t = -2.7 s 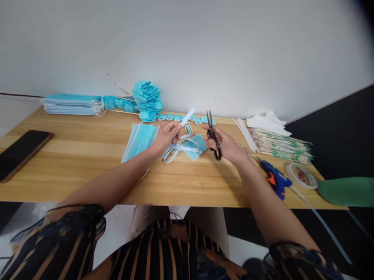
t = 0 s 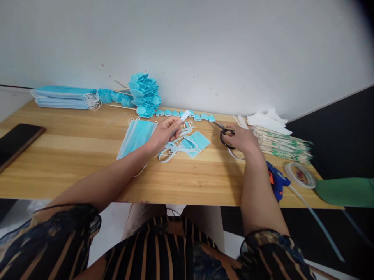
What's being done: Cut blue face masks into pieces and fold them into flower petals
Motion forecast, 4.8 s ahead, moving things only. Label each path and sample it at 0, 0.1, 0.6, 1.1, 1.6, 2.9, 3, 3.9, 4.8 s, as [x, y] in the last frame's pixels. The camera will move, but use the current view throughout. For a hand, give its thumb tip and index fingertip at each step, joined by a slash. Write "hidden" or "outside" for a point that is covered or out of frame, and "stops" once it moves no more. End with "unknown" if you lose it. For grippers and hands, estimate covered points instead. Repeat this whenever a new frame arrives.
white mask edge strip: [182, 119] [184, 120] [189, 124] [190, 127] [192, 127] [189, 129] [189, 129] stops
left hand: [184, 119]/[181, 126] [186, 121]/[181, 128] [191, 127]/[184, 134] [192, 129]/[184, 136] [190, 129]/[185, 131] [188, 131]/[184, 132] [187, 131]/[184, 132] [185, 133]/[184, 133] [184, 133]/[184, 133]
right hand: [224, 135]/[226, 128] [223, 135]/[226, 129] [188, 127]/[190, 132] [189, 131]/[191, 134] [190, 130]/[194, 135] [188, 131]/[190, 134] stops

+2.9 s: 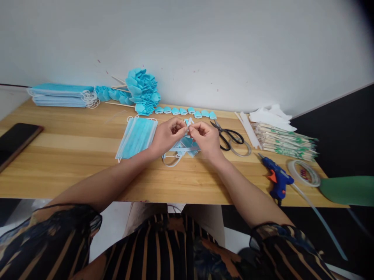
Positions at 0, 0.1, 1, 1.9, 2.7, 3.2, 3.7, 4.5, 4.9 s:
black scissors: [226, 135] [226, 135] [226, 135] [226, 135] [226, 135] [222, 135] [215, 136] [198, 138] [196, 138]
white mask edge strip: [188, 127] [188, 127] [188, 129] [187, 130] [183, 126] [182, 123] [181, 122] [185, 129] [185, 129]
right hand: [188, 128]/[189, 132] [188, 129]/[189, 134] [189, 131]/[190, 136] [187, 130]/[191, 134] [208, 125]/[203, 123] [225, 140]/[228, 129] unknown

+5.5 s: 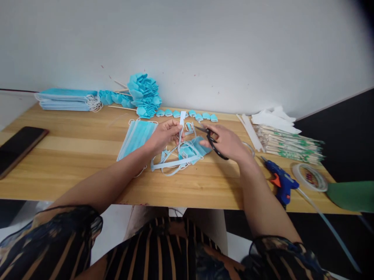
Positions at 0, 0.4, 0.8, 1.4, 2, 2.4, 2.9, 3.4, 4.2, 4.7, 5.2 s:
black scissors: [212, 141] [216, 138] [230, 139] stops
white mask edge strip: [182, 127] [188, 128] [188, 128] [189, 130] [190, 130] [190, 129] [191, 130] [191, 129] [189, 128] [189, 132] [190, 131]
left hand: [187, 126]/[180, 129] [192, 131]/[184, 135] [192, 131]/[185, 136] [192, 134]/[185, 140] [192, 132]/[184, 138] [192, 132]/[184, 137] [191, 135]/[185, 138] [189, 132]/[185, 136] [187, 131]/[182, 133] [191, 132]/[186, 136] [190, 133]/[185, 140]
right hand: [201, 141]/[202, 126] [215, 133]/[211, 128] [187, 130]/[189, 133] [188, 132]/[192, 136] [190, 132]/[191, 135] [189, 130]/[191, 135] [189, 133]/[194, 138] [191, 132]/[193, 136] [194, 128]/[196, 125] [187, 134]/[189, 130] [196, 126]/[197, 127]

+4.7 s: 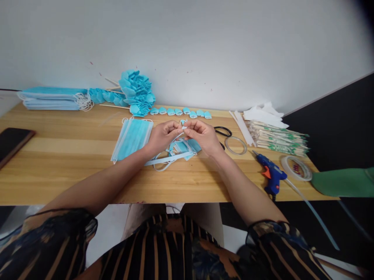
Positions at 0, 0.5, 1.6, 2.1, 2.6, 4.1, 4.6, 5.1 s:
white mask edge strip: [183, 129] [185, 128] [184, 127] [185, 127] [192, 124] [169, 135] stops
left hand: [185, 129]/[181, 133] [185, 130]/[180, 137] [185, 130]/[180, 138] [184, 129]/[179, 136] [185, 133]/[177, 141] unknown
right hand: [182, 131]/[184, 127] [190, 122]/[191, 124] [187, 125]/[189, 125] [192, 122]/[191, 126] [209, 114]/[207, 116] [199, 121]/[196, 123] [200, 120]/[197, 121] [196, 122]/[195, 129]

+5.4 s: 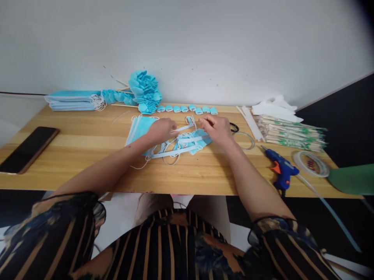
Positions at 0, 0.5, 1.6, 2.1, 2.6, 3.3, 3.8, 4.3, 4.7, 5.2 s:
white mask edge strip: [182, 129] [184, 124] [189, 131] [191, 124] [192, 122] [191, 120] [195, 117] [204, 114] [189, 121] [219, 99]
long white mask edge strip: [174, 152] [174, 152] [174, 152] [174, 152] [174, 152] [174, 152] [174, 152] [188, 144] [189, 130] [199, 115]
mask scraps with ear loops: [179, 144] [179, 144] [179, 144] [179, 144] [185, 136] [188, 139] [187, 127] [199, 122] [189, 120] [224, 105]
left hand: [175, 132]/[175, 131] [180, 123]/[178, 126] [183, 141]/[182, 143] [182, 127]/[181, 129] [179, 120]/[182, 120] [182, 139]/[186, 139] [179, 123]/[183, 118] [181, 151]/[172, 148] [183, 129]/[173, 133] [192, 120]/[187, 128]
right hand: [201, 120]/[202, 127] [190, 126]/[184, 123] [195, 130]/[196, 137] [191, 144]/[190, 142] [196, 124]/[195, 129] [193, 122]/[203, 130] [197, 121]/[198, 130] [202, 113]/[206, 126] [187, 125]/[187, 134] [214, 100]/[205, 117]

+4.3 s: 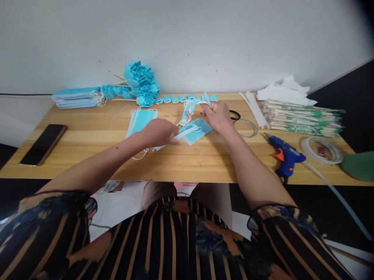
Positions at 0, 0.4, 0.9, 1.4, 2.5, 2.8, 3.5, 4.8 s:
white mask edge strip: [200, 102] [183, 109] [211, 84] hidden hidden hidden hidden hidden
long white mask edge strip: [184, 133] [185, 120] [195, 102] [195, 155] [179, 162] [149, 172] [56, 167] hidden
mask scraps with ear loops: [191, 110] [182, 108] [217, 88] [215, 99] [187, 129] [165, 143] [74, 139] [69, 137]
left hand: [179, 141]/[170, 138] [179, 119]/[169, 123] [186, 108]/[183, 118] [222, 129]/[217, 129] [192, 108]/[196, 122] [178, 126]/[172, 128] [86, 145]/[90, 125] [120, 111]/[117, 114]
right hand: [198, 101]/[203, 115] [182, 115]/[183, 123] [206, 85]/[200, 105] [222, 77]/[206, 96] [182, 117]/[187, 122] [176, 134]/[174, 126] [189, 114]/[187, 114] [190, 112]/[189, 116]

